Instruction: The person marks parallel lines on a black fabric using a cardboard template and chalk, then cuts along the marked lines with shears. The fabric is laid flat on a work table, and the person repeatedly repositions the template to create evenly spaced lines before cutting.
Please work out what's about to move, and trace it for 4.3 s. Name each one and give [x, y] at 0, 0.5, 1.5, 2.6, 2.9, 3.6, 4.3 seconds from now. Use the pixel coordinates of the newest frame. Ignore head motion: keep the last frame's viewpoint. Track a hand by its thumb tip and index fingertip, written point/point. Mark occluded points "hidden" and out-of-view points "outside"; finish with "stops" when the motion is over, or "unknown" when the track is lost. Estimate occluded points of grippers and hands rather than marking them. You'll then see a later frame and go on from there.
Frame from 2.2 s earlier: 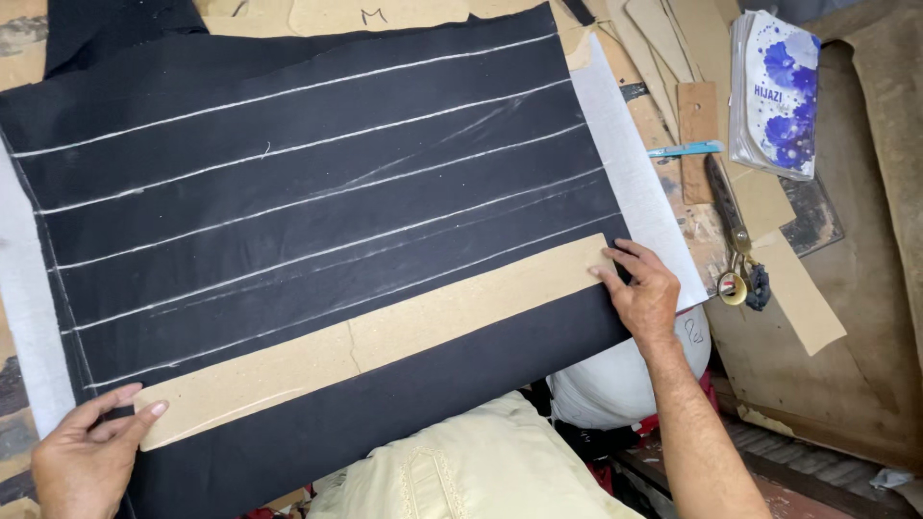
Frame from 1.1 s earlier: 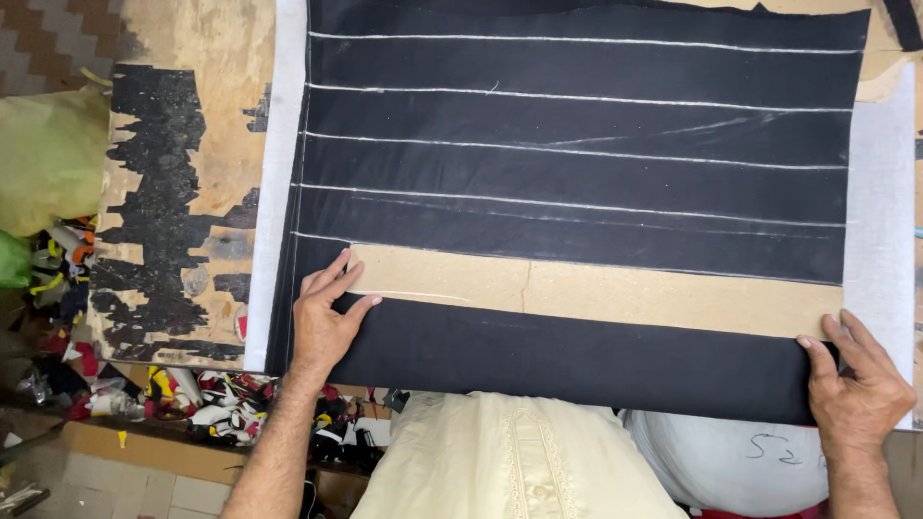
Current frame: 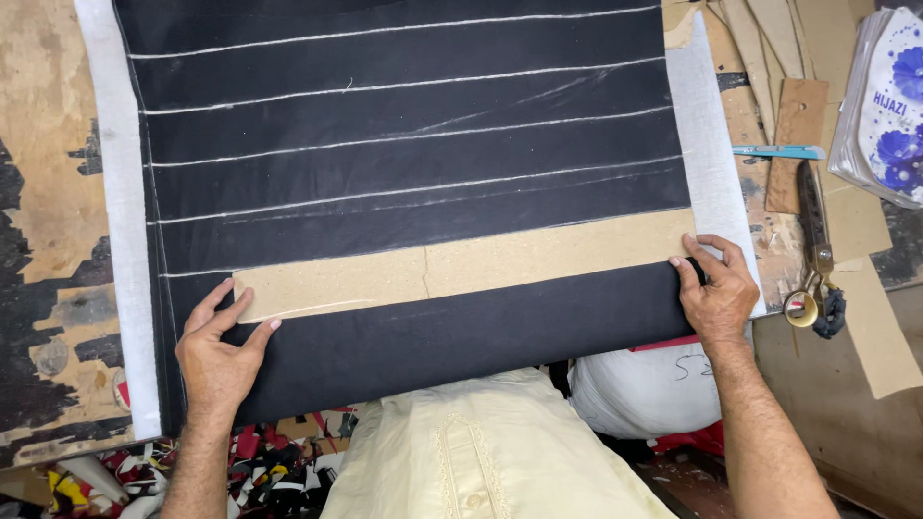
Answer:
long cardboard template strip: [466, 267] [476, 263] [426, 273] [431, 269] [457, 264] [466, 274] [453, 278]
small piece of white chalk: hidden hidden hidden hidden [347, 308] [637, 267] [858, 236]
left hand: [277, 325]/[252, 295] [260, 316]/[251, 288] [239, 306]/[249, 281] [236, 299]/[244, 279] [238, 299]/[249, 280] [239, 303]/[253, 284] [277, 277]/[287, 267]
right hand: [675, 259]/[688, 238] [723, 277]/[708, 247] [272, 326]/[264, 323] [235, 329]/[218, 313] [359, 311]/[355, 297] [642, 269]/[654, 260] [835, 209]/[835, 203]

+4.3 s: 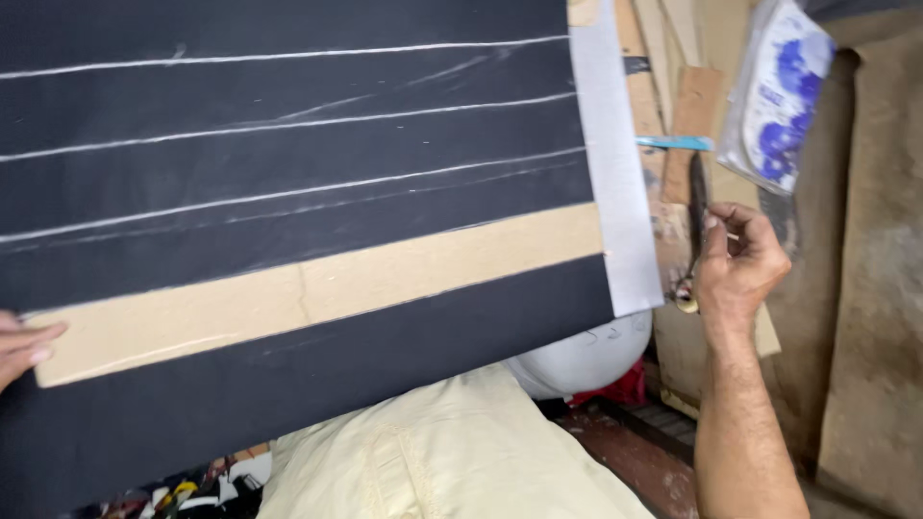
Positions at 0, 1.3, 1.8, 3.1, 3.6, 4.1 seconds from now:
long cardboard template strip: [346, 284] [332, 285] [301, 295] [251, 310] [258, 302] [255, 297]
small piece of white chalk: [733, 238] hidden [169, 353] hidden hidden hidden
left hand: [101, 309]/[119, 292] [42, 340]/[52, 316] [38, 343]/[46, 318] [34, 381]/[24, 335] outside outside

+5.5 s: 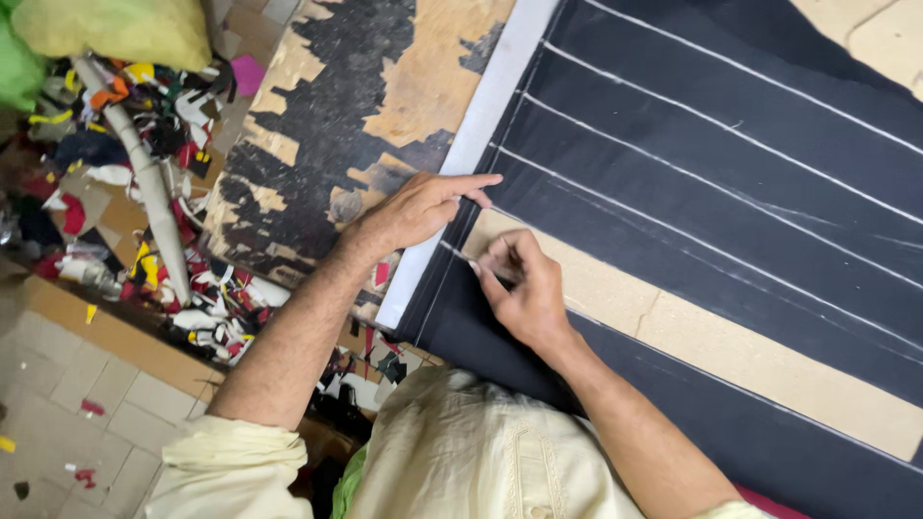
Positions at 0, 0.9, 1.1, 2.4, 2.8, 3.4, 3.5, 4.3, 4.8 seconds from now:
long cardboard template strip: [685, 332] [694, 342] [693, 347] [682, 413] [692, 415] [724, 421] [723, 421] [705, 416] [722, 420]
left hand: [450, 204]/[495, 173] [484, 272]/[508, 218] [482, 274]/[494, 222] [472, 320]/[483, 277] [475, 347]/[468, 319] [503, 356]/[511, 329] [502, 355]/[512, 328] [497, 356]/[504, 328] [505, 356]/[514, 329]
right hand: [486, 271]/[500, 260] [914, 444]/outside [911, 450]/[922, 443] outside outside outside outside outside outside

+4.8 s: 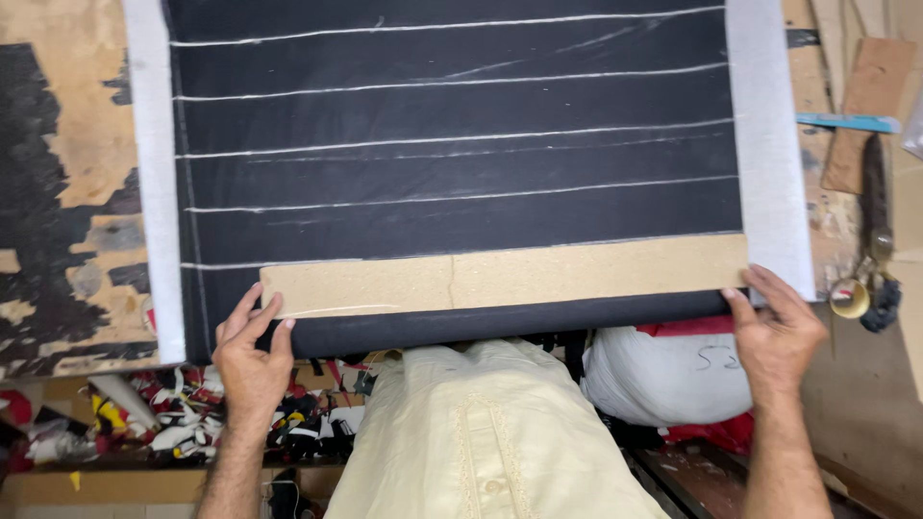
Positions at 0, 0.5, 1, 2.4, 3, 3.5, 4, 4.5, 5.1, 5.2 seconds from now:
long cardboard template strip: [505, 277] [495, 276] [439, 284] [479, 278] [491, 289] [487, 291] [503, 271] [452, 278] [429, 270] [425, 275]
small piece of white chalk: hidden hidden hidden [384, 313] [654, 283] [783, 264] [712, 250] [639, 261] [514, 262] [514, 262]
left hand: [290, 326]/[281, 299] [268, 321]/[274, 297] [246, 310]/[256, 294] [249, 305]/[261, 289] [253, 306]/[263, 292] [259, 301]/[264, 289] [260, 306]/[249, 279] [213, 312]/[198, 283] [193, 320]/[186, 292] [191, 319]/[184, 291]
right hand: [742, 290]/[758, 274] [543, 304]/[528, 307] [329, 322]/[305, 321] [412, 317]/[414, 302] [656, 299]/[670, 283] [776, 285]/[810, 262] [727, 271]/[750, 262] [681, 273]/[697, 259] [659, 239]/[664, 230] [673, 247]/[674, 236]

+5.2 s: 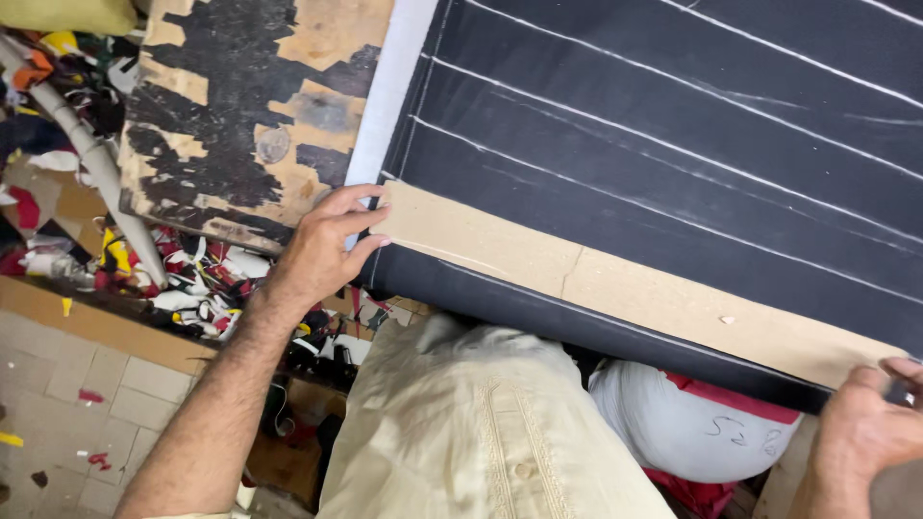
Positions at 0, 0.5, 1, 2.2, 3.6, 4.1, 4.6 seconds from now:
long cardboard template strip: [629, 291] [619, 291] [624, 293] [585, 288] [624, 304] [859, 305] outside
small piece of white chalk: [725, 320] [725, 320] hidden [426, 256] hidden hidden hidden
left hand: [386, 240]/[390, 209] [383, 246]/[395, 206] [383, 246]/[396, 210] [354, 203]/[374, 156] [485, 280]/[509, 229] [687, 262]/[710, 213] [739, 337]/[740, 269]
right hand: [868, 361]/[873, 351] [710, 321]/[722, 300] [717, 319]/[719, 309] [431, 260]/[440, 248] [718, 357]/[731, 316] [913, 388]/[908, 351] outside

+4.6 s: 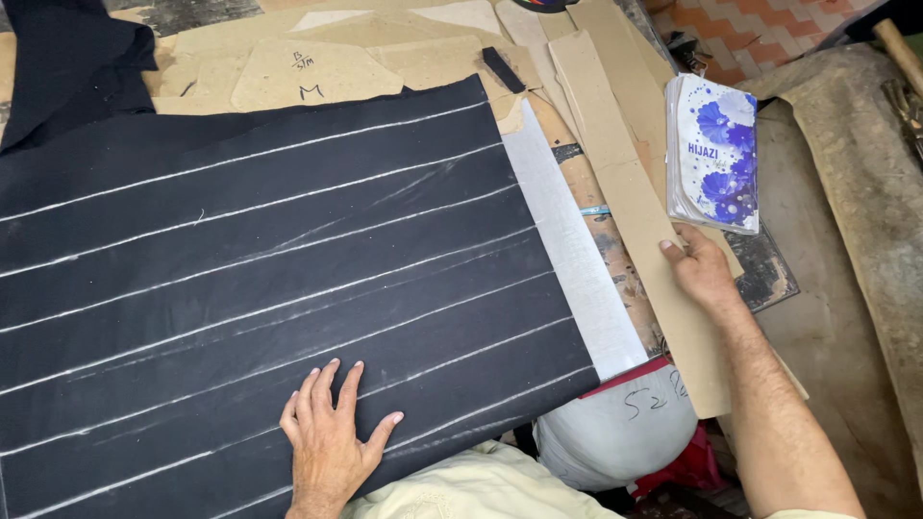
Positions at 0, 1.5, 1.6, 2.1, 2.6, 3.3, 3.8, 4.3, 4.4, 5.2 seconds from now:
long cardboard template strip: [639, 216] [663, 174] [645, 176] [656, 220] [694, 210] stops
brass-handled tailor's shears: [664, 321] [664, 321] [664, 321] [664, 321] [673, 285] [688, 321] [740, 362] [716, 345] [702, 351] [686, 356]
black fabric with chalk lines: [288, 303] [288, 303] [288, 303] [288, 303] [288, 303] [301, 324] [358, 335] [366, 349] stops
left hand: [399, 417]/[355, 367] [399, 414]/[358, 368] [399, 414]/[358, 369] [399, 413]/[359, 368] [398, 416]/[358, 370] [543, 446]/[531, 426] [619, 402]/[594, 416] [610, 395]/[606, 416] stops
right hand: [663, 240]/[670, 220] [660, 205]/[652, 173] [635, 213]/[635, 181] [644, 262]/[681, 216] [675, 299]/[692, 284] [692, 349]/[697, 342] [763, 367]/[786, 351] [733, 345]/[750, 324] [723, 348]/[738, 328] [699, 354]/[718, 327]

